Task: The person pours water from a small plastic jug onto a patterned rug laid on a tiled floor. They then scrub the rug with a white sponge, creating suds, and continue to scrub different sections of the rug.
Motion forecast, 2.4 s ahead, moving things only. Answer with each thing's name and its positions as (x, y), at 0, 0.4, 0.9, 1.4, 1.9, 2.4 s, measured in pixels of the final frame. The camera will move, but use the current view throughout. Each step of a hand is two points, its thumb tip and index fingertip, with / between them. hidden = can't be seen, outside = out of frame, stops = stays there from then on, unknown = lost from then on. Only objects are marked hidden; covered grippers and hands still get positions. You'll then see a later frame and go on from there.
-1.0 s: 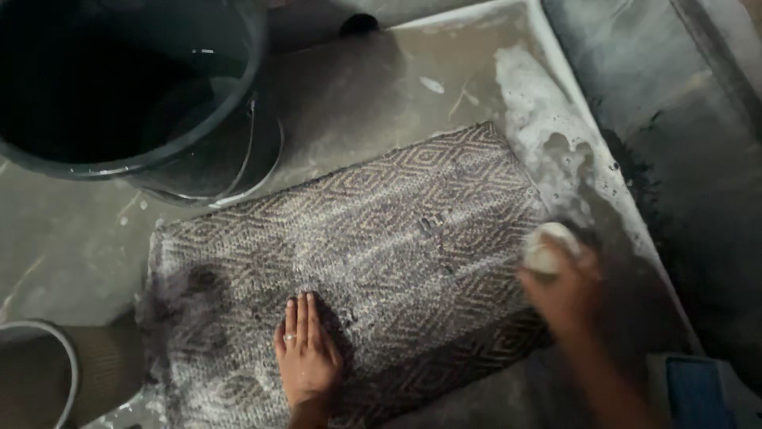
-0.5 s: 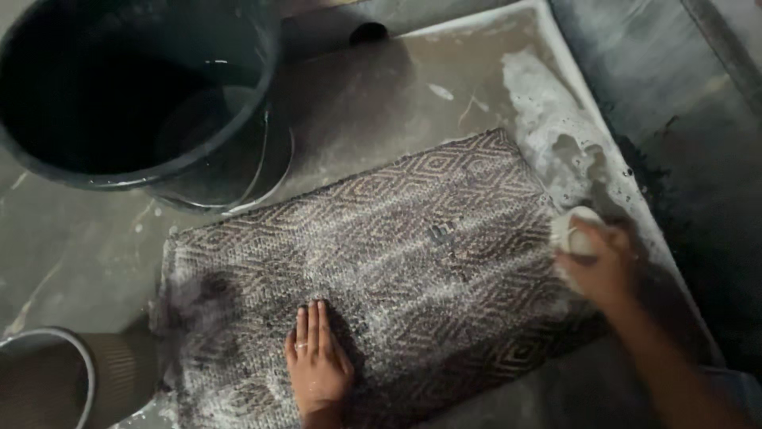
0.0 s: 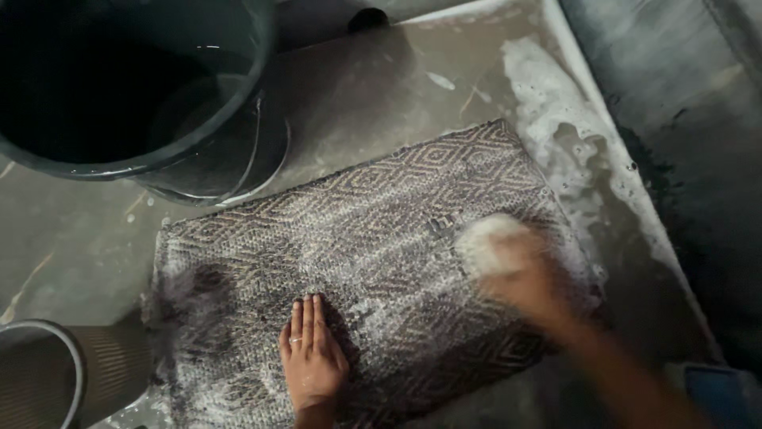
white oval scrubber: (491, 245) (372, 291) (476, 227) (546, 236) (568, 265) (491, 322)
right hand: (475, 284)/(479, 245) (387, 320)/(385, 283) (462, 255)/(476, 227) (510, 263)/(525, 228) (530, 290)/(551, 254) (470, 353)/(480, 309)

